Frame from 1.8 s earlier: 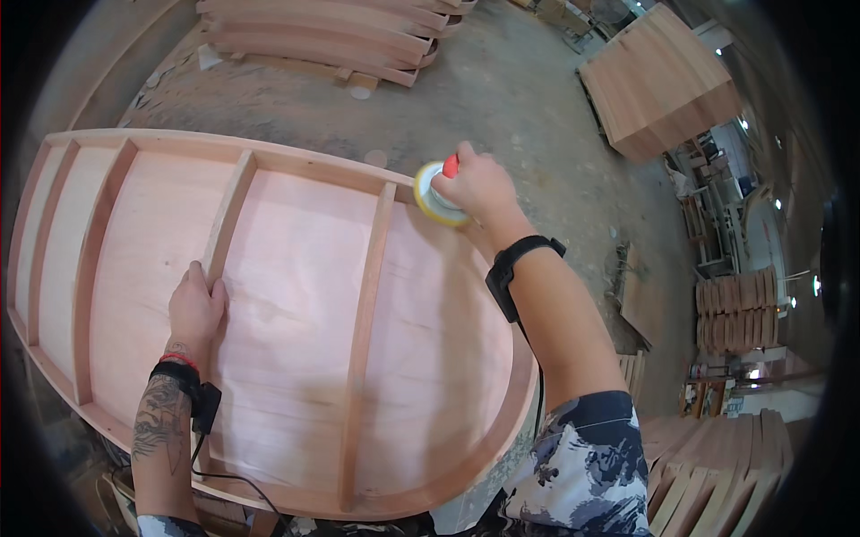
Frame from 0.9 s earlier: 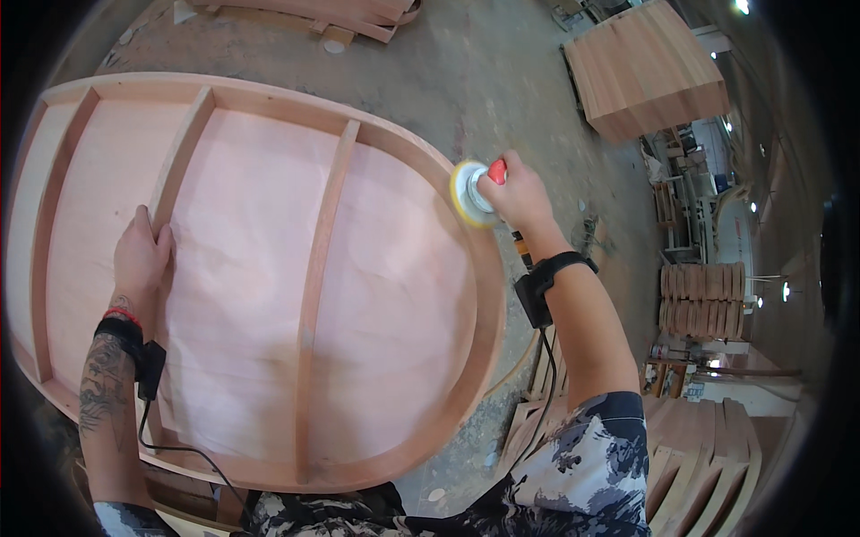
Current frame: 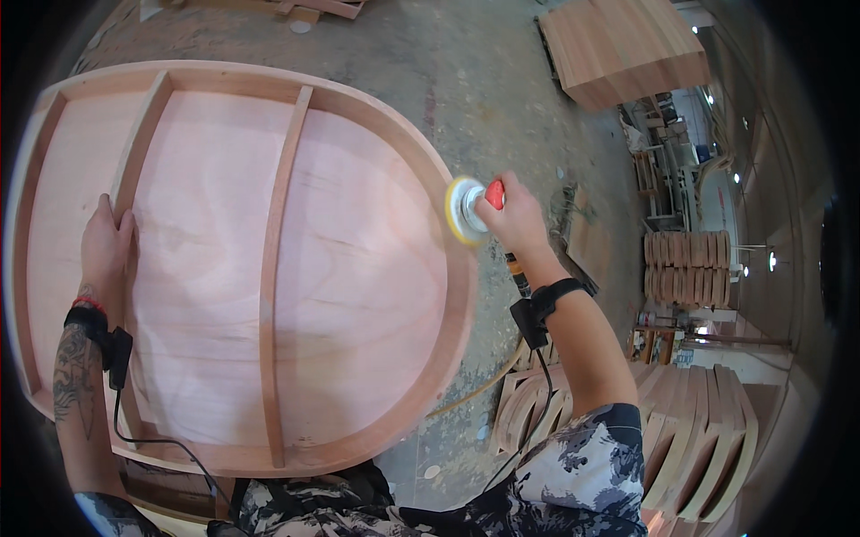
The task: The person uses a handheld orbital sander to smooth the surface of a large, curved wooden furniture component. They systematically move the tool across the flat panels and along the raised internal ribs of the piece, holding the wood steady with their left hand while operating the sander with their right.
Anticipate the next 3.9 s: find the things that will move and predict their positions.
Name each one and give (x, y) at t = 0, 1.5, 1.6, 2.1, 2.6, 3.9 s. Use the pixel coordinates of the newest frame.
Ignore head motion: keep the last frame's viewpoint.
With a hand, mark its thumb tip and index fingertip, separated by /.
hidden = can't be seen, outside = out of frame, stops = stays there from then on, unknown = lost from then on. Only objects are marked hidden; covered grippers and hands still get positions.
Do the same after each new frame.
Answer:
orbital sander with red top and yellow pad: (476, 207) (474, 218) (477, 226) (472, 271) (467, 330) (285, 467)
left hand: (123, 209)/(110, 207) (120, 207)/(107, 198) (120, 207)/(107, 195) (116, 199)/(102, 186) (118, 193)/(104, 177) (129, 270)/(119, 266)
right hand: (479, 201)/(495, 186) (479, 211)/(496, 194) (483, 219)/(500, 203) (473, 271)/(492, 245) (467, 338)/(484, 309) (297, 492)/(280, 466)

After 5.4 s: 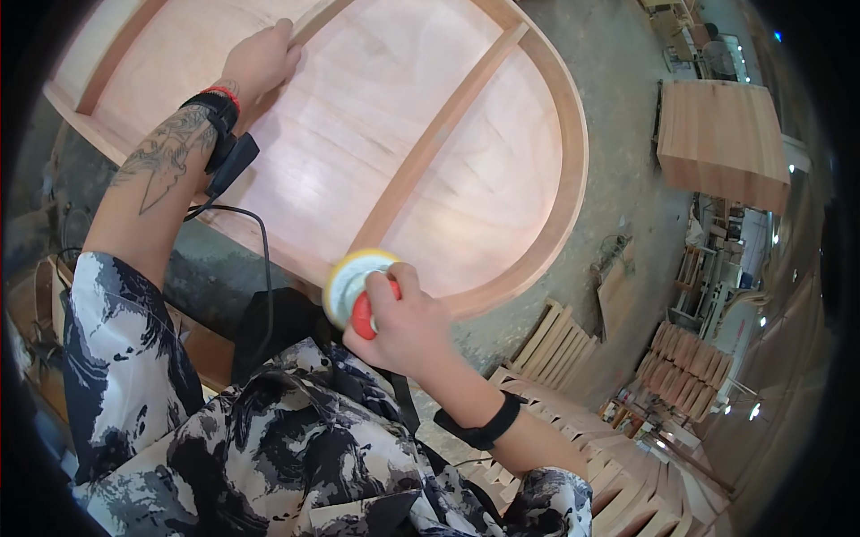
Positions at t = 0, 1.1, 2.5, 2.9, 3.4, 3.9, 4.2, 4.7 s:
orbital sander with red top and yellow pad: (365, 297) (412, 326) (453, 318) (523, 301) (468, 307) (422, 308) (485, 304) (541, 287)
left hand: (296, 45)/(281, 42) (297, 44)/(281, 39) (293, 43)/(278, 42) (294, 40)/(279, 40) (286, 35)/(268, 34) (277, 38)/(260, 34) (279, 39)/(260, 35) (273, 36)/(253, 30)
right hand: (356, 323)/(375, 285) (398, 348)/(418, 316) (442, 334)/(470, 308) (519, 302)/(541, 294) (453, 317)/(483, 291) (400, 327)/(433, 297) (472, 314)/(501, 295) (538, 284)/(558, 278)

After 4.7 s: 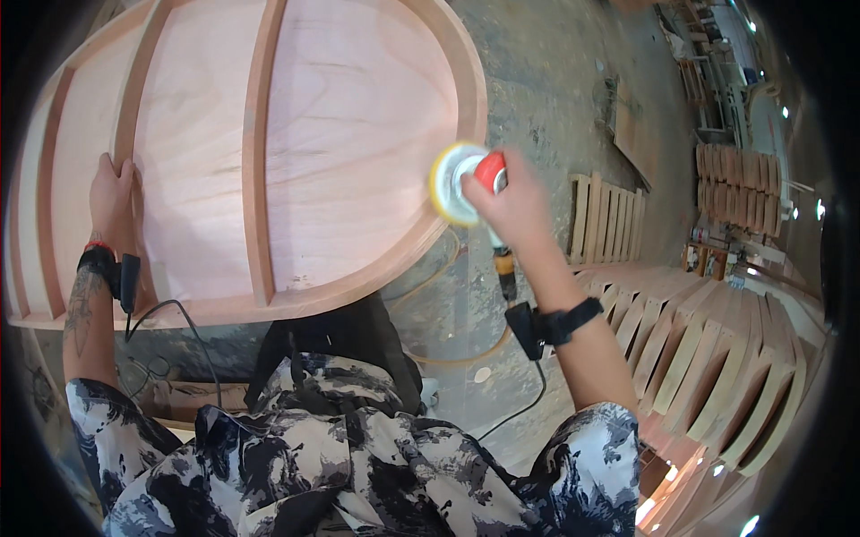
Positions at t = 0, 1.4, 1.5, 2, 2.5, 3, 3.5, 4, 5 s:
orbital sander with red top and yellow pad: (472, 181) (348, 278) (381, 251) (421, 235) (456, 202) (366, 283) (425, 232) (453, 204) (402, 252)
right hand: (462, 180)/(490, 159) (332, 313)/(348, 264) (369, 280)/(394, 236) (410, 255)/(440, 217) (445, 211)/(476, 180) (353, 309)/(377, 264) (416, 247)/(443, 210) (443, 210)/(474, 177) (392, 268)/(420, 229)

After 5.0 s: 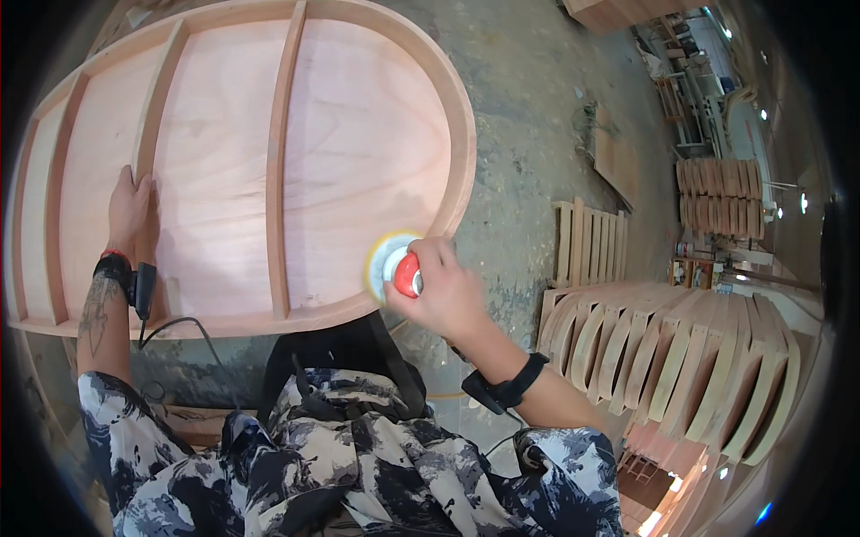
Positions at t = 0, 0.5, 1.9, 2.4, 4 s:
orbital sander with red top and yellow pad: (400, 270) (427, 237) (470, 184) (477, 117) (455, 173)
right hand: (392, 283)/(416, 249) (416, 243)/(442, 210) (465, 184)/(485, 161) (475, 105)/(495, 97) (451, 182)/(466, 151)

